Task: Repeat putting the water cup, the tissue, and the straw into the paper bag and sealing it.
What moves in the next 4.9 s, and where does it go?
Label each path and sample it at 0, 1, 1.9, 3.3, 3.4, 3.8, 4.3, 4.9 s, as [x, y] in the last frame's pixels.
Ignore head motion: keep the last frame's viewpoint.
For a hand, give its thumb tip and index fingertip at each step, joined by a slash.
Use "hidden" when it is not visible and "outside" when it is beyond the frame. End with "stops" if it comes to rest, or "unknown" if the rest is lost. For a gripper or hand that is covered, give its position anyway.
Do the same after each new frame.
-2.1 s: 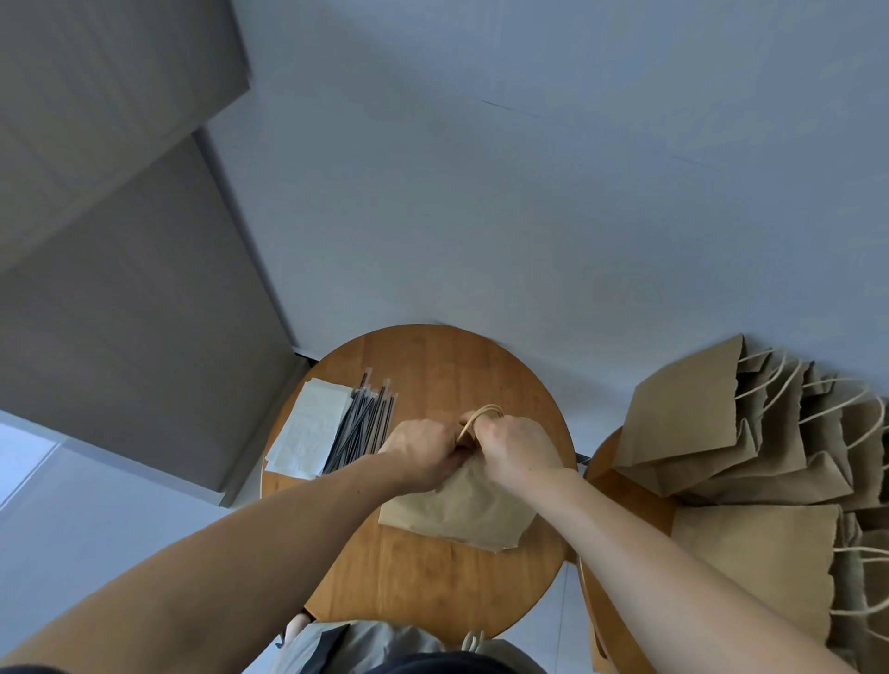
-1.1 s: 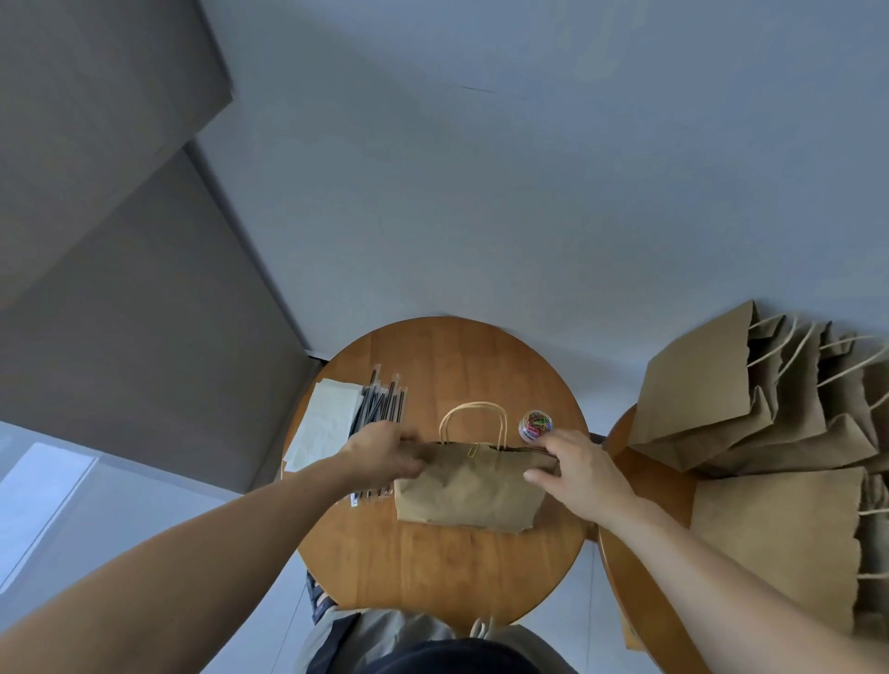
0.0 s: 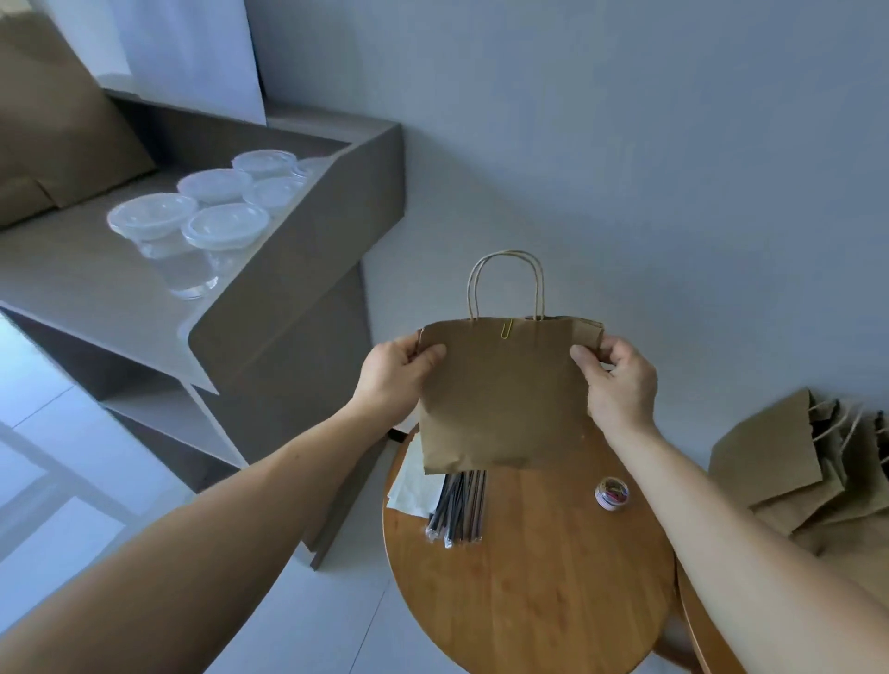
brown paper bag: [506, 393] [163, 88] [64, 117] [133, 148] [133, 148] [133, 148] [133, 148] hidden
yellow paper clip: [507, 329] outside outside outside hidden hidden hidden hidden
left hand: [438, 346]/[447, 349] outside outside [12, 66]/outside [40, 72]/outside [197, 102]/[184, 68] [467, 196]/[465, 153] [652, 352]/[662, 315]
right hand: [575, 348]/[581, 350] outside [77, 15]/[74, 14] [89, 62]/[116, 49] [99, 71]/[124, 55] [227, 103]/[254, 85] [486, 208]/[514, 188] [675, 387]/[709, 381]

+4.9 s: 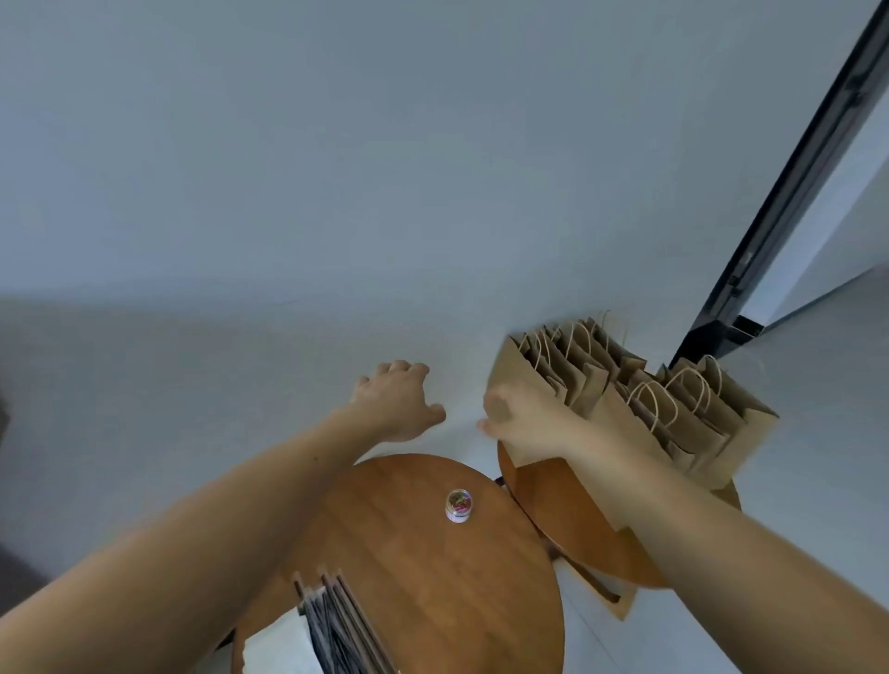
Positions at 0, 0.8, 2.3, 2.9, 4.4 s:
brown paper bag: [520, 382] [545, 377] [455, 555] [463, 554] [445, 579]
left hand: [442, 403]/[422, 362] [497, 417]/[474, 398] [449, 568]/[410, 569] [443, 566]/[422, 575] [300, 484]/[260, 439]
right hand: [476, 420]/[486, 393] [553, 385]/[571, 395] [480, 589]/[513, 598] [479, 549]/[484, 547] [362, 472]/[340, 433]

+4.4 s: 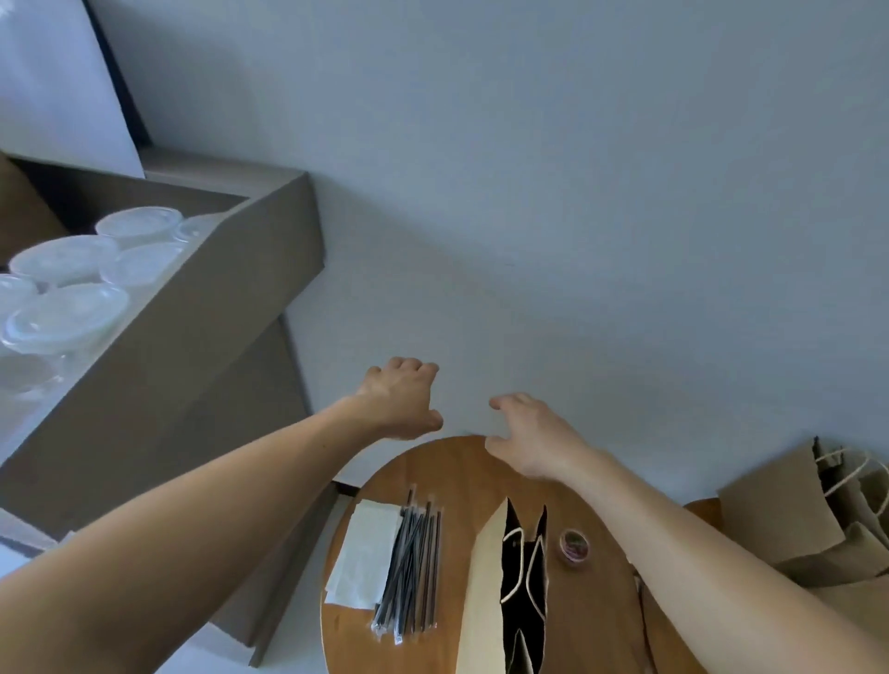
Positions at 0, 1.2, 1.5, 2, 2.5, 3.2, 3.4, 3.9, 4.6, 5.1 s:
brown paper bag: [503, 591] [503, 591] [503, 591] [503, 591] [503, 591] [503, 591] [503, 591] [521, 596] [522, 612] [530, 605]
lidded clear plastic water cup: [62, 338] [62, 338] [62, 342] [85, 190] [390, 276] [542, 472] [540, 482] [545, 548] [499, 586] [491, 618]
left hand: [438, 409]/[432, 359] outside outside [8, 217]/outside [292, 264]/[296, 209] [489, 553]/[488, 501] [506, 615]/[484, 553] [480, 576]/[474, 597] [462, 588]/[461, 609] [467, 588]/[462, 600]
right hand: [487, 434]/[490, 392] [30, 375]/[54, 301] [43, 374]/[40, 291] [61, 232]/[58, 120] [365, 296]/[396, 203] [524, 493]/[554, 421] [523, 507]/[550, 435] [542, 594]/[530, 500] [494, 621]/[508, 550] [491, 644]/[494, 577]

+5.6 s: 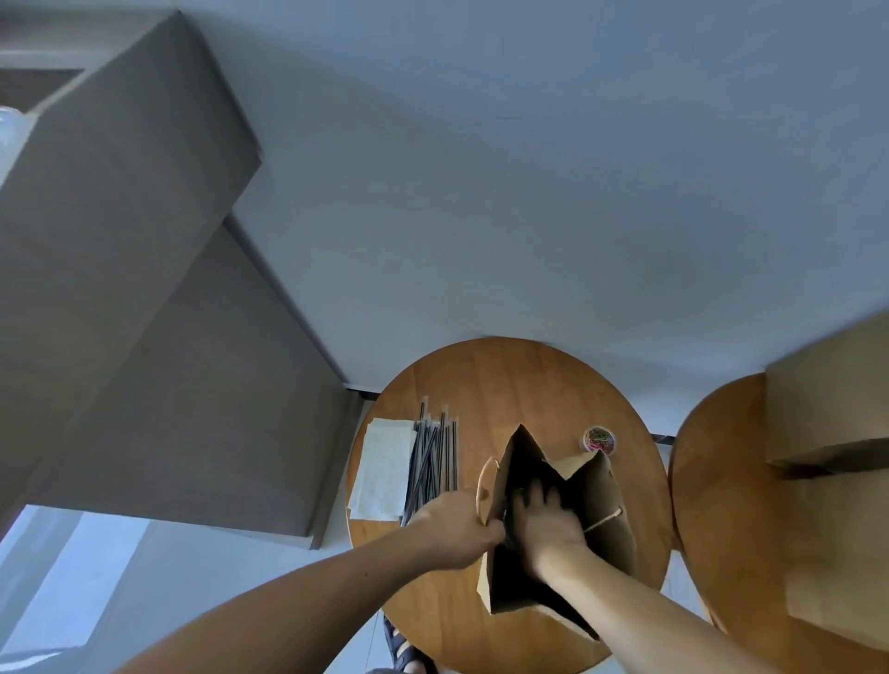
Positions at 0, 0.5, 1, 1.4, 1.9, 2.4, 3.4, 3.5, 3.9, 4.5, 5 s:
brown paper bag: [553, 535] [549, 532] [530, 520] stops
white tissue: [382, 470] [382, 470] [382, 470] [382, 470] [382, 470] [375, 463] [366, 487] [364, 488] [380, 445] [398, 423] [477, 429]
wrapped black straw: hidden hidden hidden hidden hidden [425, 458] [424, 468] [420, 475] [396, 443] [391, 432] [470, 432]
left hand: [501, 522]/[486, 513] [509, 518]/[496, 489] [482, 413]/[466, 368] [390, 409]/[374, 409] [345, 458]/[340, 459] [351, 466]/[347, 470] [355, 481]/[361, 470] [352, 485]/[359, 469] [368, 454]/[379, 450] [401, 415]/[407, 410] [475, 421]/[487, 414]
right hand: [528, 545]/[520, 488] [603, 526]/[576, 484] [510, 440]/[514, 389] [424, 426]/[431, 403] [387, 480]/[403, 492] [404, 478]/[406, 488] [421, 484]/[423, 507] [421, 490]/[419, 510] [392, 463]/[395, 470] [389, 443]/[399, 445] [465, 438]/[474, 427]

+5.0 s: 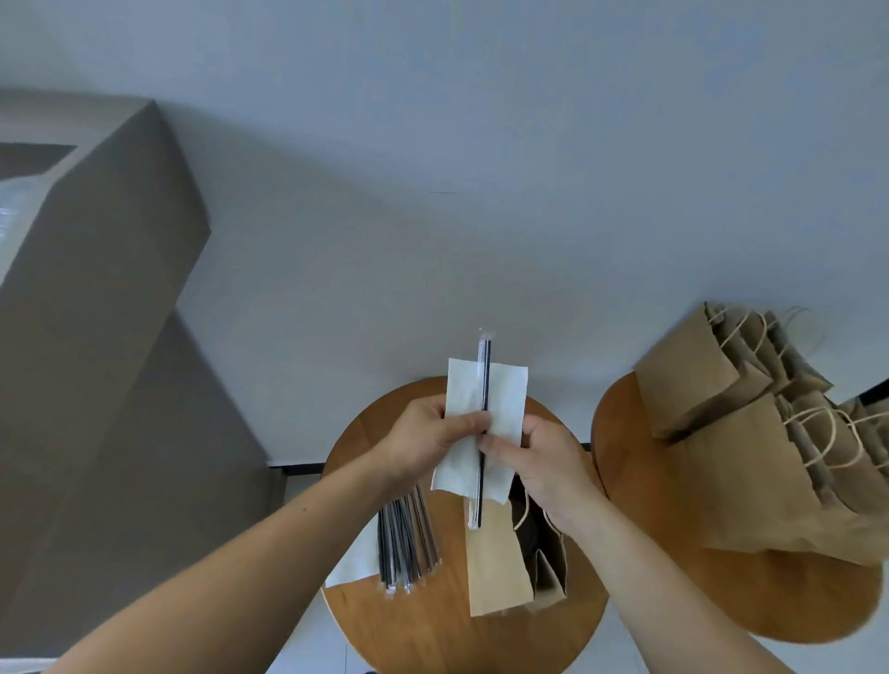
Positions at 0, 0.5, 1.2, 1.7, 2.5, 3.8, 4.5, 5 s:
brown paper bag: [511, 549] [516, 533] [526, 540] [530, 521] [528, 517] [525, 522] [517, 515] [524, 537]
white tissue: [482, 428] [554, 379] [517, 455] [506, 518] [503, 528] [526, 519] hidden hidden
wrapped black straw: [482, 428] [554, 377] [506, 448] [505, 526] [501, 512] [522, 518] hidden hidden
left hand: [486, 418]/[489, 413] [546, 531]/[500, 499] [487, 501]/[494, 514] [475, 489]/[485, 495] [474, 494]/[487, 493] [524, 539]/[493, 499] [538, 525]/[514, 525] [512, 502]/[510, 507]
right hand: [478, 436]/[480, 427] [554, 384]/[553, 386] [526, 482]/[526, 485] [505, 520]/[500, 517] [516, 523]/[519, 516] [566, 459]/[568, 484] [537, 508]/[523, 506] [539, 494]/[551, 494]

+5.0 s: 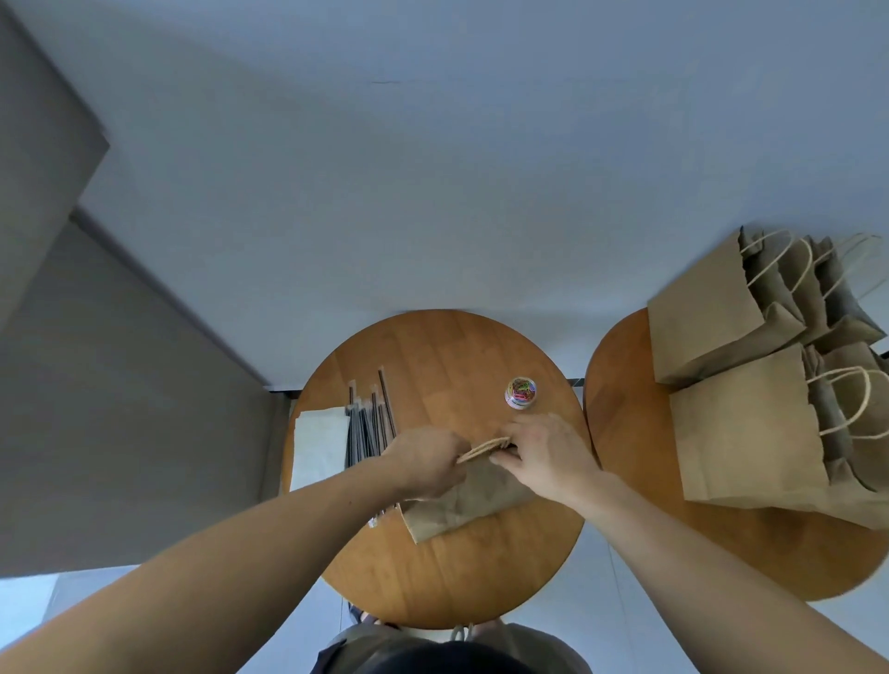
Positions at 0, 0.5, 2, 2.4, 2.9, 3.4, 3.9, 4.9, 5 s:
brown paper bag: [465, 497] [496, 486] [503, 449] [501, 455] [504, 458] [498, 468] [485, 486] [492, 503] [493, 503]
small colored paper clip: hidden hidden hidden hidden [520, 383] [518, 350] [515, 420] [497, 451] [495, 450]
left hand: [457, 461]/[452, 467] [479, 456]/[470, 457] [477, 419]/[482, 423] [475, 426]/[480, 429] [478, 426]/[482, 430] [477, 428]/[480, 432] [479, 436]/[488, 438] [482, 452]/[471, 456] [484, 453]/[472, 458]
right hand: [489, 453]/[504, 452] [506, 470]/[512, 461] [528, 391]/[530, 387] [519, 400]/[519, 392] [519, 382]/[518, 380] [517, 349]/[521, 343] [523, 421]/[534, 420] [500, 446]/[499, 446] [499, 446]/[496, 446]

